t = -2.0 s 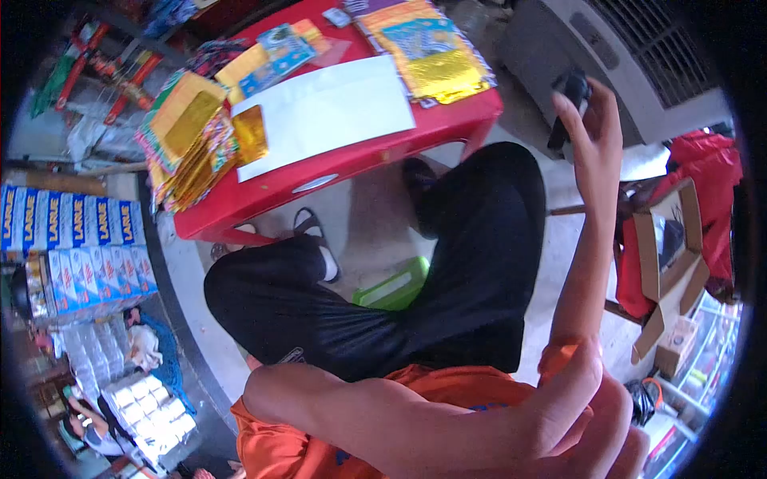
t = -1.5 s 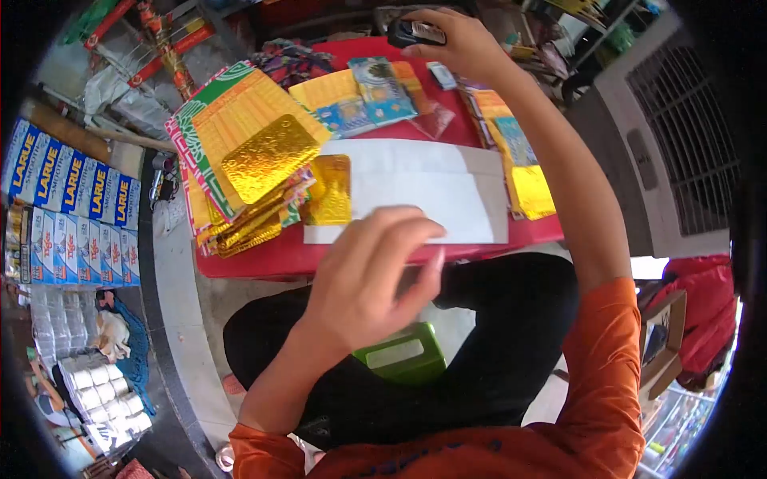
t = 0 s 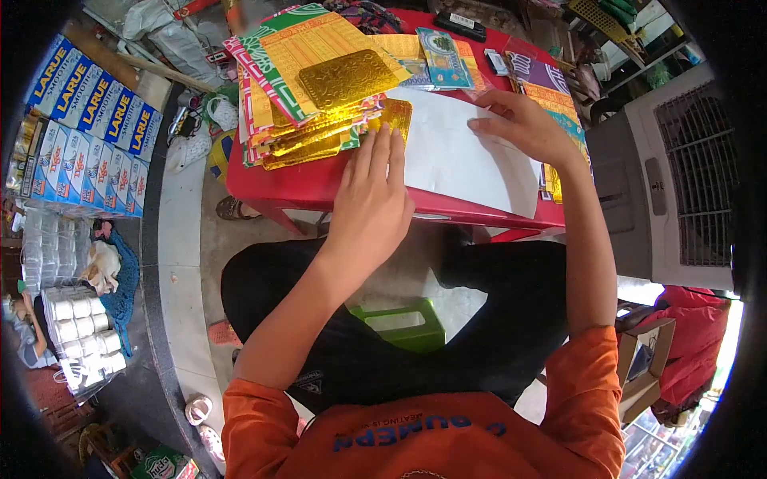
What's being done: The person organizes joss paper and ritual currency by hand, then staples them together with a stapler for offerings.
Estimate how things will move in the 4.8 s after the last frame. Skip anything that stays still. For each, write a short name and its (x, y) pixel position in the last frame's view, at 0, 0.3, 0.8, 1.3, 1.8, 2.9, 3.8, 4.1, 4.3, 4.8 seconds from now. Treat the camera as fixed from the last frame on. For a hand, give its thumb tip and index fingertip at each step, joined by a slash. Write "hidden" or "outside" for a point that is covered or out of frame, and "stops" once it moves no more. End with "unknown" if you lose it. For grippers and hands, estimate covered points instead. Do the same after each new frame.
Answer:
white joss paper set with gold foil: (451, 152) (467, 150) (548, 173) (536, 221) (452, 234) (507, 150) (498, 163) stops
blue stapler: hidden hidden (480, 176) (480, 176) (480, 176) (653, 164) (519, 143) (479, 144) (472, 142) (470, 142)
left hand: (402, 191)/(395, 133) (412, 188)/(405, 129) (434, 186)/(420, 153) (486, 215)/(490, 204) (418, 251)/(408, 231) (496, 137)/(476, 113) (456, 193)/(458, 149) (441, 199)/(444, 149) stops
right hand: (476, 123)/(480, 105) (498, 122)/(499, 112) (610, 182)/(608, 163) (621, 245)/(624, 229) (527, 240)/(527, 228) (644, 153)/(646, 154) (513, 147)/(523, 132) (475, 155)/(479, 134) (473, 154)/(475, 134) (470, 156)/(474, 138)

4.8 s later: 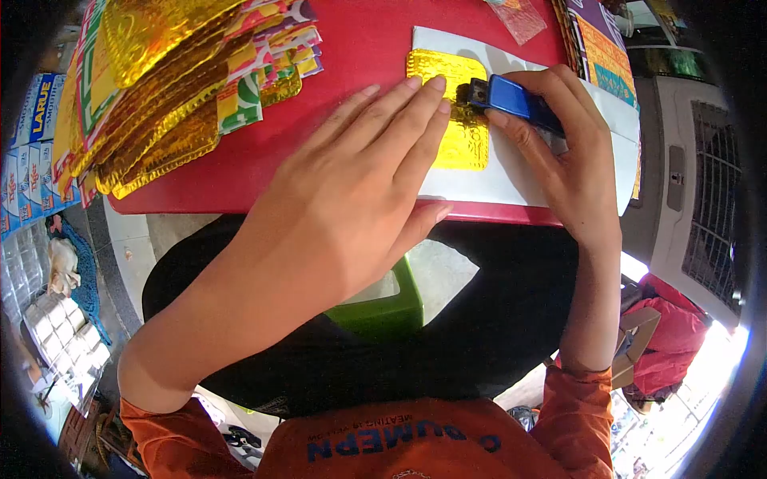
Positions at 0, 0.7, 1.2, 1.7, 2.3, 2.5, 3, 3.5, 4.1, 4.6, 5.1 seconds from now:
white joss paper set with gold foil: (523, 126) (521, 132) (517, 130) (518, 133) (518, 132) (519, 132) (517, 130) (514, 128) (501, 129) (451, 23) outside
blue stapler: (509, 102) (507, 111) (546, 99) (517, 115) (509, 115) (521, 107) (511, 112) (596, 99) (680, 133) (680, 169) (551, 168)
left hand: (432, 206)/(444, 109) (437, 204)/(450, 110) (459, 188)/(478, 107) (437, 204)/(460, 107) (438, 206)/(455, 111) (441, 206)/(459, 114) unknown
right hand: (501, 123)/(511, 91) (512, 129)/(512, 99) (533, 117)/(545, 83) (509, 136)/(516, 102) (501, 137)/(507, 100) (503, 128)/(515, 95) (503, 133)/(509, 99) (583, 108)/(596, 83) (681, 133)/(690, 120) (686, 171)/(693, 151) (581, 193)/(587, 133)

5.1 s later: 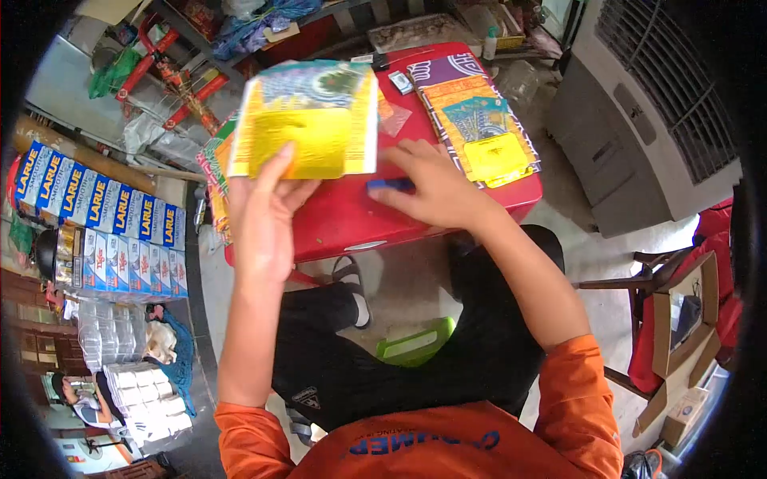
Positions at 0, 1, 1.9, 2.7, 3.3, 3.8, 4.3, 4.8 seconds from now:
white joss paper set with gold foil: (306, 120) (466, 112) (483, 105) stops
green joss paper set with gold foil: (221, 150) (221, 150) (198, 190) (250, 195) (291, 140) (322, 147) (335, 148) (340, 142)
left hand: (285, 151)/(274, 131) (449, 151)/(454, 144) (256, 223)/(275, 203) (288, 231)/(297, 215) (322, 217)/(324, 199) (334, 227)/(334, 213) stops
right hand: (389, 186)/(383, 162) (493, 140)/(512, 128) (272, 169)/(253, 163) (341, 217)/(316, 181) (341, 154)/(343, 148) (355, 174)/(359, 162) (364, 181)/(363, 164) (363, 179)/(362, 162)

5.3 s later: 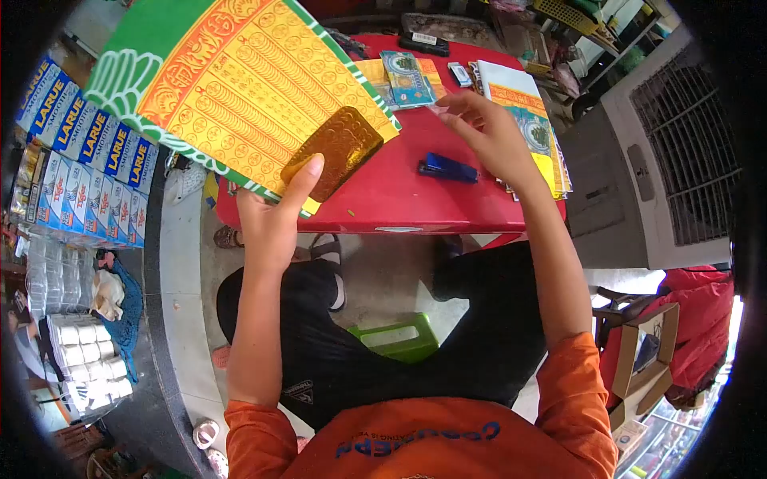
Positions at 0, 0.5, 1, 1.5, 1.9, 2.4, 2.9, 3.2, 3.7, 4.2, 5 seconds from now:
blue stapler: (448, 169) (448, 169) (448, 169) (448, 169) (448, 169) (448, 169) (448, 169) (448, 169) (448, 169) (451, 166) (461, 116)
green joss paper set with gold foil: (246, 93) (301, 132) (288, 120) stops
stack of teal ritual banknotes: (407, 79) (407, 79) (407, 79) (394, 71) (400, 56) (417, 107) (436, 133) (491, 110) (455, 107) (387, 175) (402, 179)
small clear plastic bag: (426, 110) (426, 110) hidden hidden hidden hidden hidden (455, 183) hidden hidden hidden
left hand: (319, 163)/(305, 145) (309, 160)/(312, 149) (358, 189)/(365, 168) (373, 183)/(385, 170) (372, 175)/(387, 164) (426, 139)/(416, 114) (431, 146)/(423, 125) (425, 159)/(433, 131) (477, 162)/(454, 119) (389, 163)/(409, 154) (406, 177)/(416, 175)
right hand: (448, 115)/(447, 104) (365, 149)/(375, 171) (375, 81)/(364, 145) (385, 70)/(410, 61) (404, 65)/(421, 59) (427, 128)/(430, 115) (441, 124)/(437, 121) (497, 97)/(486, 86) (460, 136)/(451, 112) (454, 166)/(453, 140) (414, 160)/(425, 165)

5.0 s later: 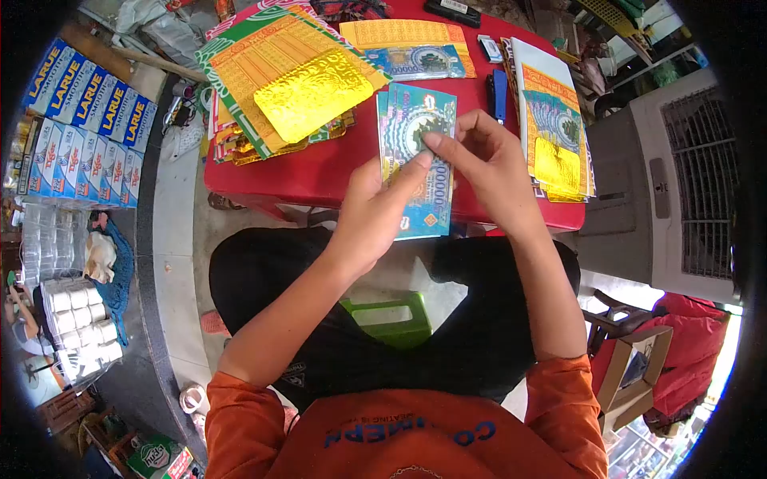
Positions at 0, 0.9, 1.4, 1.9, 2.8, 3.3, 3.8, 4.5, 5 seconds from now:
stack of teal ritual banknotes: (417, 159) (362, 170) (375, 180) (379, 182) (384, 184) (391, 185) (370, 177) (436, 60) (437, 53)
small bunch of teal ritual banknotes: hidden (465, 145) (456, 155) (456, 155) (453, 152) (446, 138) (449, 155) stops
left hand: (422, 159)/(433, 156) (392, 170)/(387, 150) (405, 185)/(404, 165) (387, 165)/(400, 158) (385, 161)/(399, 159) (403, 170)/(403, 161) (367, 157)/(381, 150) (389, 161)/(403, 136) (389, 160)/(407, 146)
right hand: (435, 140)/(446, 146) (484, 117)/(488, 103) (448, 136)/(446, 146) (465, 135)/(482, 123) (479, 128)/(493, 125) (420, 168)/(429, 173) (478, 137)/(491, 137) (457, 51)/(480, 49) (435, 223)/(451, 147)

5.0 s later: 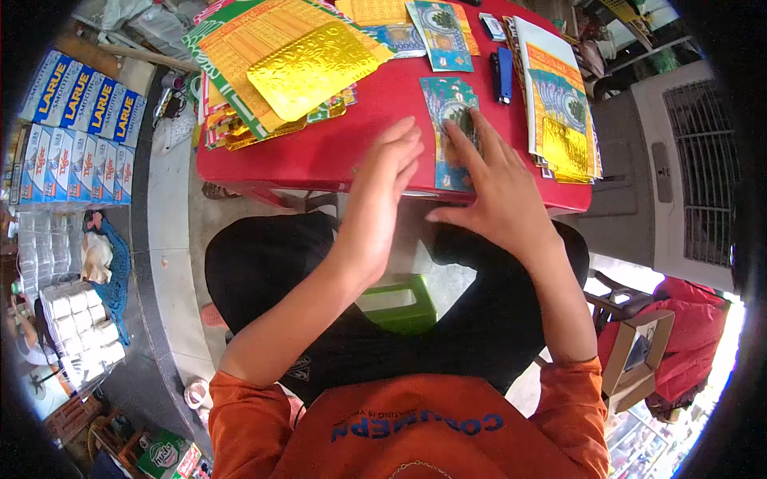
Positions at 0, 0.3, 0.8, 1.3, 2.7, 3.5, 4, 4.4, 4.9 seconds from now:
small bunch of teal ritual banknotes: (453, 132) (430, 164) (490, 132) (496, 92) (480, 92) stops
left hand: (397, 137)/(413, 124) (383, 132)/(401, 120) (416, 126)/(448, 129) (486, 81)/(495, 81) (442, 87)/(462, 90) (455, 91)/(472, 94) (449, 92)/(468, 103) (458, 93)/(476, 98) (458, 97)/(475, 102)
right hand: (443, 204)/(459, 125) (463, 203)/(442, 155) (498, 153)/(493, 107) (507, 109)/(512, 85) (516, 94)/(499, 99) (507, 97)/(492, 98) (506, 99)/(491, 104) (504, 101)/(490, 103) (509, 98)/(496, 101)

